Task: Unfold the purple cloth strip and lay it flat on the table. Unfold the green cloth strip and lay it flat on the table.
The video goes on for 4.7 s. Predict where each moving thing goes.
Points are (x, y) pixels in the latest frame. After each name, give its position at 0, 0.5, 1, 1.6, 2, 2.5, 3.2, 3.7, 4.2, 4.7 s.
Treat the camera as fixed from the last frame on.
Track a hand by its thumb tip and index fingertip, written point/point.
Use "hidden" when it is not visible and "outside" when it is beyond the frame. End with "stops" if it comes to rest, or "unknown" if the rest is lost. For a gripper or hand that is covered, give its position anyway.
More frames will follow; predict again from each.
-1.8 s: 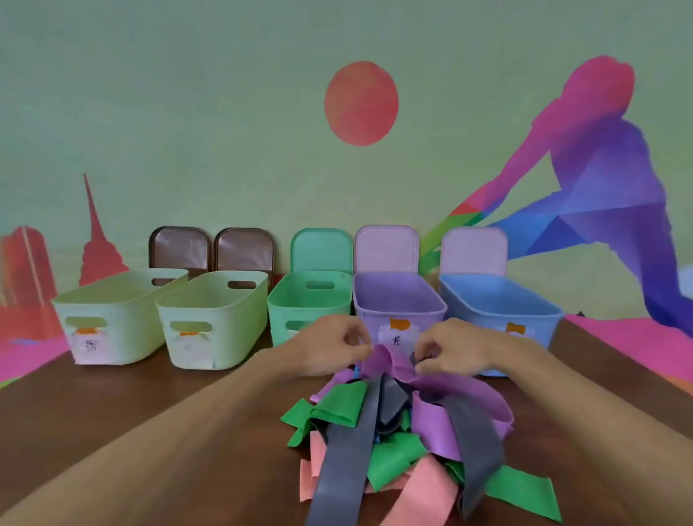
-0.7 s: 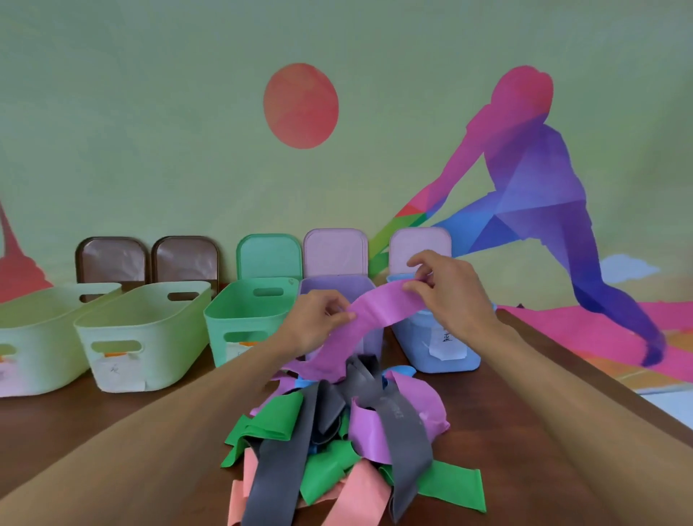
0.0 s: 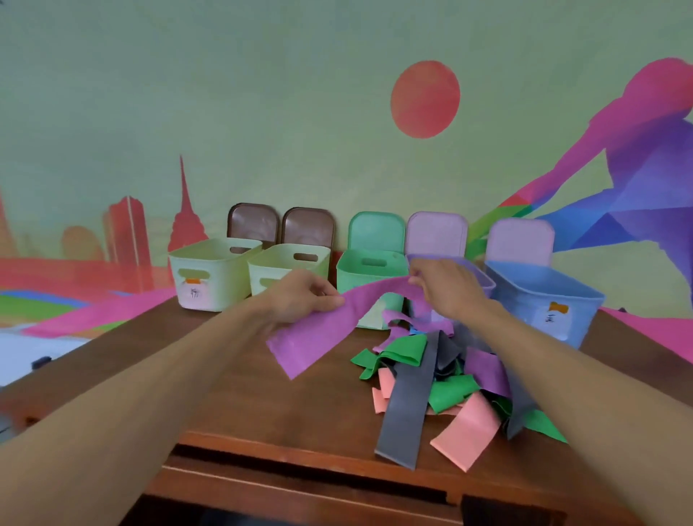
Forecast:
purple cloth strip: (338, 317) (302, 381) (298, 390) (298, 397) stops
green cloth strip: (401, 351) (401, 351) (401, 351) (401, 351) (401, 351) (401, 359) (397, 316) (412, 297) (374, 287) (275, 325)
left hand: (343, 299)/(342, 305) (297, 388)/(297, 393) (299, 392)/(282, 392) (321, 352)/(326, 355) (362, 345)/(366, 346) (366, 356)/(354, 353) (394, 274)/(387, 271) (419, 305)/(410, 304) (366, 283)/(365, 292) (276, 323)/(279, 333)
right hand: (412, 274)/(417, 277) (333, 322)/(327, 316) (314, 336)/(313, 322) (353, 316)/(356, 313) (400, 338)/(404, 337) (399, 343)/(407, 347) (392, 292)/(401, 294) (417, 257)/(419, 256) (414, 238)/(413, 232) (327, 268)/(331, 262)

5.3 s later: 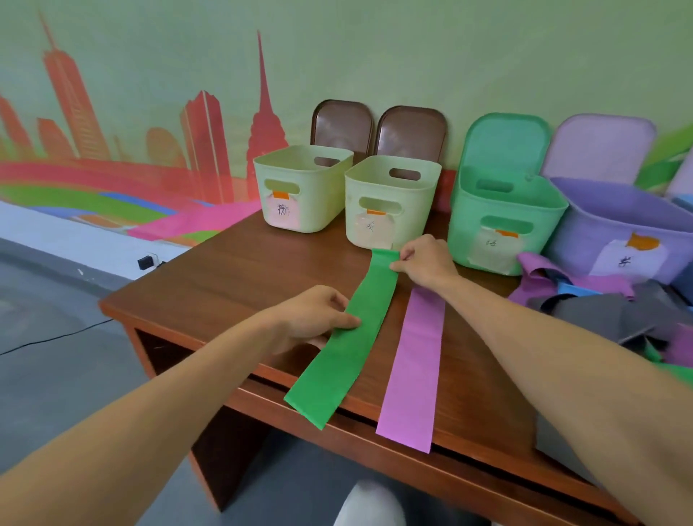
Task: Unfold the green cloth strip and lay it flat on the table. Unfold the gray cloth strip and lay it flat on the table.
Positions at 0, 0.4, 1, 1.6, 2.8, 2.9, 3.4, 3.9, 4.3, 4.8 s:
gray cloth strip: (579, 325) (579, 325) (579, 325) (582, 390) (647, 295) (646, 293) (667, 272) (664, 230) outside (669, 190)
left hand: (362, 319)/(358, 317) (357, 335)/(341, 322) (425, 292)/(434, 291) (584, 338)/(549, 358) (599, 273)/(600, 273) (601, 271)/(605, 272) (581, 254)/(572, 274) (566, 264)/(573, 248) (646, 253)/(648, 251) (577, 200)/(579, 211)
right hand: (388, 265)/(400, 270) (391, 267)/(400, 268) (469, 265)/(470, 265) (614, 309)/(606, 300) (646, 390)/(663, 332) (632, 366)/(655, 331) outside outside/(682, 127) outside outside

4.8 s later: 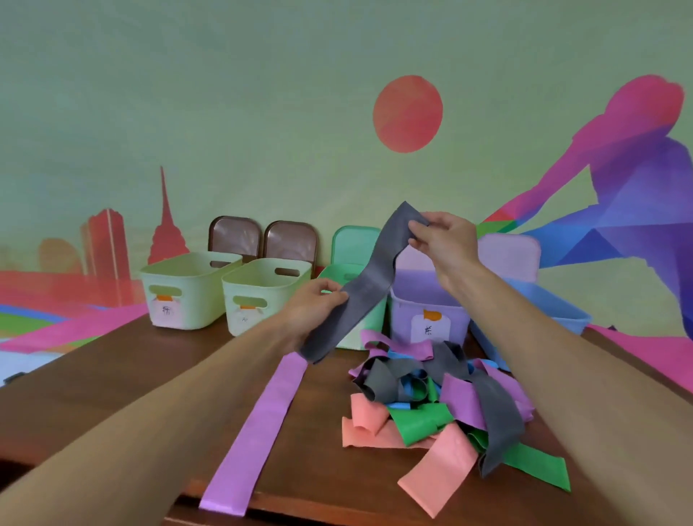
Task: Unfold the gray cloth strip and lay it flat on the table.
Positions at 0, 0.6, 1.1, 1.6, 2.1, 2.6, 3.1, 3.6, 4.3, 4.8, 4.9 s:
gray cloth strip: (366, 287) (210, 368) (160, 396) (157, 408) (167, 402) stops
gray cloth strip: (387, 380) (387, 380) (387, 380) (387, 380) (387, 380) (396, 374) (399, 369) (399, 350) (406, 300) (385, 278) (386, 278)
left hand: (347, 293)/(346, 301) (199, 372)/(192, 380) (149, 407)/(141, 408) (153, 417)/(143, 395) (274, 384)/(278, 381) (359, 366)/(364, 369) (355, 367)/(362, 364) (356, 317)/(361, 318) (370, 234)/(379, 240) (388, 213)/(388, 195) (379, 206)/(376, 191)
right hand: (410, 226)/(414, 217) (284, 304)/(288, 296) (228, 338)/(229, 337) (230, 341)/(237, 338) (318, 344)/(317, 340) (410, 358)/(407, 359) (406, 366)/(404, 362) (416, 357)/(414, 357) (380, 272)/(381, 264) (391, 222)/(390, 227) (388, 217)/(389, 220)

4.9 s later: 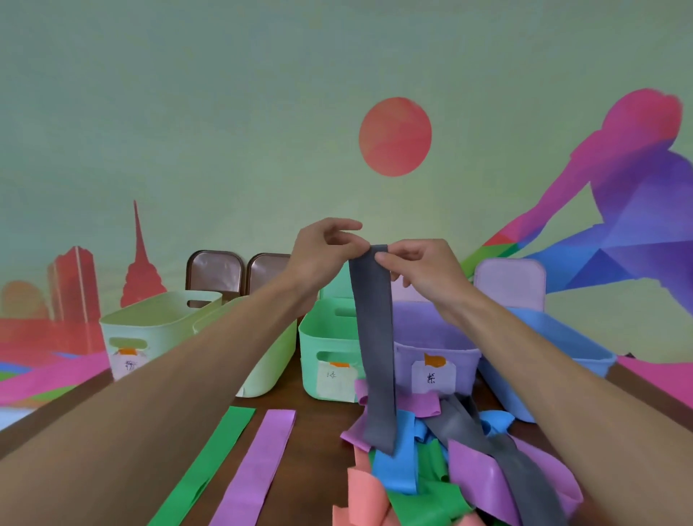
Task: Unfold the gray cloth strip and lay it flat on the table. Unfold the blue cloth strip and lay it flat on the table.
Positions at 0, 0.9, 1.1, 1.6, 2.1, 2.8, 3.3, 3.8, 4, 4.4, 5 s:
gray cloth strip: (377, 347) (338, 355) (304, 360) (176, 422) (134, 462) (148, 487) (127, 495) (126, 480) stops
blue cloth strip: (398, 458) (398, 458) (398, 458) (398, 458) (398, 458) (398, 458) (398, 458) (398, 458) (394, 448) (396, 450) (408, 438)
left hand: (366, 244)/(362, 227) (343, 360)/(337, 380) (295, 363)/(286, 388) (148, 433)/(127, 457) (75, 498)/(80, 500) (95, 516)/(89, 501) (103, 498)/(121, 464) (312, 460)/(330, 448) (361, 451)/(371, 444) (375, 440)/(381, 434) (394, 448)/(395, 433)
right hand: (377, 256)/(378, 260) (393, 267)/(390, 262) (370, 283)/(369, 278) (253, 341)/(261, 332) (196, 389)/(205, 382) (201, 403)/(210, 396) (205, 401)/(203, 402) (361, 404)/(357, 404) (410, 417)/(406, 417) (406, 423)/(409, 416) (429, 398)/(419, 389)

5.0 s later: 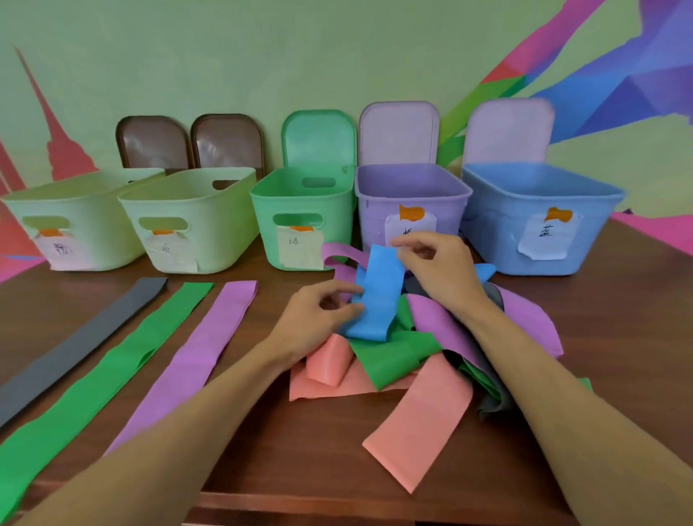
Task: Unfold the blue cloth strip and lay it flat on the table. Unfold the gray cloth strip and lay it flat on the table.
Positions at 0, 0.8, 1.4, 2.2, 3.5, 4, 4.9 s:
blue cloth strip: (377, 293) (423, 240) (382, 212) (274, 317) (245, 397) (298, 315) (298, 315)
gray cloth strip: (493, 298) (493, 298) (493, 298) (493, 298) (493, 298) (493, 298) (524, 342)
left hand: (362, 305)/(364, 291) (402, 264)/(397, 273) (367, 209)/(343, 227) (245, 365)/(263, 357) (254, 383)/(241, 366) (398, 351)/(405, 355) (472, 312)/(469, 315)
right hand: (403, 252)/(392, 244) (487, 213)/(487, 204) (478, 145)/(476, 136) (343, 207)/(332, 201) (300, 266)/(305, 261) (456, 266)/(451, 271) (502, 316)/(493, 305)

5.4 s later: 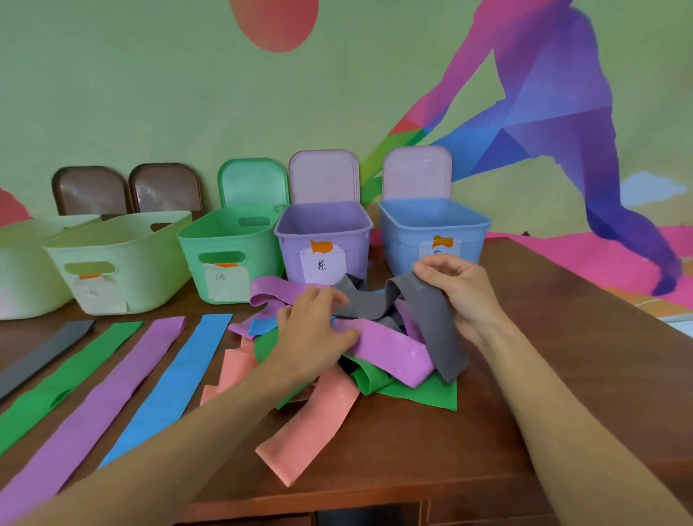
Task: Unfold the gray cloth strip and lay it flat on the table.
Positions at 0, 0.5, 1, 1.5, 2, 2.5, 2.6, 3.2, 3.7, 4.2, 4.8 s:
gray cloth strip: (422, 304) (416, 293) (403, 279) (401, 261) (440, 236) (342, 211) (307, 221) (79, 335) outside outside outside
left hand: (354, 325)/(350, 300) (388, 273)/(400, 276) (374, 266)/(373, 281) (389, 248)/(388, 270) (385, 276)/(383, 278) (316, 212)/(319, 225) (283, 215)/(287, 229) (41, 333)/(35, 354) outside outside outside
right hand: (412, 267)/(416, 267) (422, 261)/(413, 263) (442, 254)/(428, 267) (437, 266)/(438, 242) (495, 188)/(491, 206) (428, 178)/(428, 181) (399, 178)/(399, 181) (181, 239)/(194, 232) (56, 304)/(68, 300) (69, 322)/(83, 322) (78, 315)/(95, 309)

